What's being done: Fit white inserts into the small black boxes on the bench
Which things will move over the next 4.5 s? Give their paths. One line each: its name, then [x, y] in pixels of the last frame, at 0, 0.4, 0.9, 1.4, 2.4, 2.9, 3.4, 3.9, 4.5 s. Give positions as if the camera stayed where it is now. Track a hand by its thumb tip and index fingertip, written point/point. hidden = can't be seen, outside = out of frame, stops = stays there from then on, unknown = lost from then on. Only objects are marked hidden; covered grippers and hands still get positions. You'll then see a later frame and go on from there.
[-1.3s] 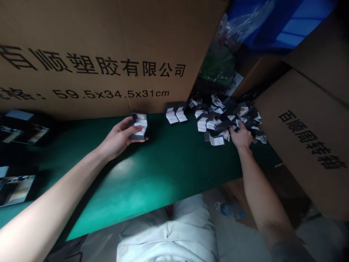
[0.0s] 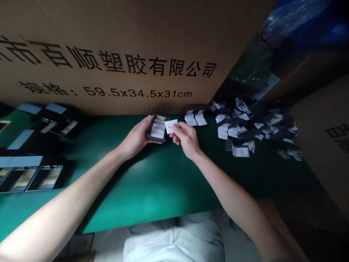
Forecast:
small black hinged box: [158, 129] [157, 130] [164, 132] [164, 131] [167, 134] [166, 133] [164, 132] [163, 131] [164, 128]
white rectangular insert: [171, 127] [170, 126] [170, 125] [176, 123] [166, 128] [166, 125] [164, 125] stops
left hand: [153, 115]/[162, 121] [157, 119]/[161, 121] [162, 123]/[160, 125] [164, 127]/[162, 123] [166, 130]/[165, 124] [165, 130]/[165, 123] stops
right hand: [170, 124]/[172, 132] [166, 129]/[168, 129] [167, 128]/[170, 133] [172, 124]/[175, 123] [172, 127]/[168, 128] [174, 128]/[168, 125] [168, 130]/[165, 122] [163, 134]/[164, 120] [159, 141]/[161, 122]

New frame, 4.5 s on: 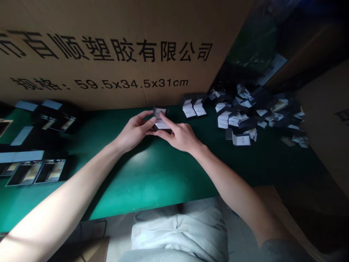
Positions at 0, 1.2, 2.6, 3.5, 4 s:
white rectangular insert: [160, 114] [162, 114] [166, 119] [168, 115] [168, 115]
small black hinged box: [52, 169] [52, 169] [52, 169] [52, 169] [97, 151]
left hand: [160, 119]/[159, 113] [164, 130]/[162, 111] [166, 131]/[163, 109] [46, 188]/[51, 171] [109, 168]/[117, 155]
right hand: [156, 133]/[158, 114] [167, 121]/[162, 120] [167, 123]/[163, 123] [165, 124]/[162, 122] [160, 129]/[159, 120]

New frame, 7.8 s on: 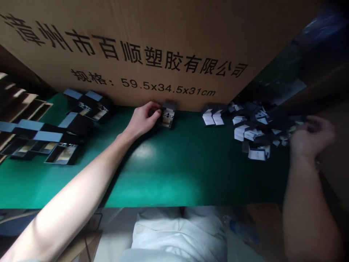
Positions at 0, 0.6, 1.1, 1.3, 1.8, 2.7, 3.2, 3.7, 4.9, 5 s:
small black hinged box: [168, 116] [167, 115] [166, 114] [167, 115] [168, 115] [176, 126] [173, 126] [174, 125] [171, 130] [170, 128]
white rectangular insert: hidden hidden [285, 153] [281, 149] [175, 126] [175, 128] [173, 128] [175, 126] [170, 131] [170, 130]
left hand: [161, 111]/[161, 109] [162, 112]/[162, 111] [162, 112]/[162, 111] [162, 112]/[162, 111] [160, 113]/[163, 110] [174, 126]/[169, 122] [174, 124]/[169, 123] [179, 121]/[176, 118] [176, 125]/[174, 123] [176, 124]/[174, 122]
right hand: [298, 132]/[306, 117] [278, 151]/[277, 145] [280, 150]/[277, 148] [290, 151]/[285, 145] [180, 120]/[178, 120] [180, 122]/[181, 118] [177, 124]/[179, 118] [179, 122]/[182, 115] [172, 131]/[171, 116] [172, 131]/[171, 115]

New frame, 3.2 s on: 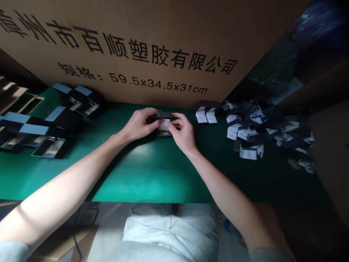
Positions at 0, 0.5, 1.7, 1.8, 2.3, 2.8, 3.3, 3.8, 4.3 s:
left hand: [164, 121]/[161, 121] [169, 119]/[168, 115] [166, 122]/[165, 120] [165, 121]/[164, 120] [166, 124]/[164, 118] [167, 125]/[164, 119] [165, 125]/[167, 117] stops
right hand: [168, 122]/[170, 116] [169, 119]/[173, 112] [162, 128]/[162, 113] [162, 128]/[162, 112] [162, 126]/[164, 111] [162, 131]/[162, 113] [165, 128]/[164, 112] [165, 128]/[164, 113] [165, 127]/[163, 121]

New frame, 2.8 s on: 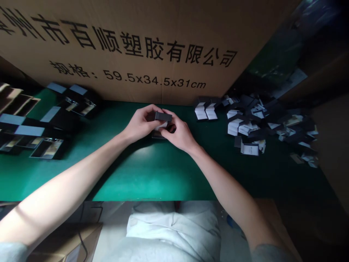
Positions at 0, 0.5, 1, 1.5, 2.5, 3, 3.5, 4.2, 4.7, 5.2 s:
small black hinged box: [161, 124] [162, 123] [161, 121] [162, 123] [162, 125] [162, 123] [163, 125] [161, 122] [160, 123] [156, 117]
white rectangular insert: [161, 125] [163, 125] [165, 122] [164, 126] [164, 124] [164, 123] [164, 123] [163, 124] [162, 124] [159, 118]
left hand: [165, 123]/[162, 116] [164, 123]/[165, 114] [163, 119]/[165, 112] [165, 122]/[166, 114] [165, 123]/[167, 116] [165, 121]/[166, 115] [166, 123]/[167, 116] [166, 119]/[166, 116] [164, 117]/[161, 115] [156, 112]/[153, 110]
right hand: [160, 129]/[159, 111] [163, 126]/[162, 109] [163, 126]/[162, 110] [164, 125]/[162, 119] [164, 126]/[162, 115] [163, 127]/[161, 119] [165, 127]/[161, 120] [163, 125]/[162, 113] [167, 116]/[163, 109] [159, 123]/[161, 115]

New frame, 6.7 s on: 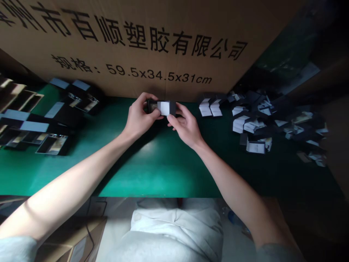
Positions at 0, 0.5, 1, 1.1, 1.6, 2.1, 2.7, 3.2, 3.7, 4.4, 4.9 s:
small black hinged box: [162, 108] [163, 108] [168, 113] [171, 115] stops
white rectangular insert: [164, 108] [165, 108] [169, 113] [171, 115] stops
left hand: [161, 113]/[159, 102] [163, 113]/[163, 103] [162, 115]/[168, 107] [164, 116]/[171, 109] [165, 117]/[174, 112] stops
right hand: [167, 116]/[169, 103] [168, 116]/[170, 105] [169, 119]/[171, 103] [172, 119]/[171, 104] [176, 119]/[170, 109] stops

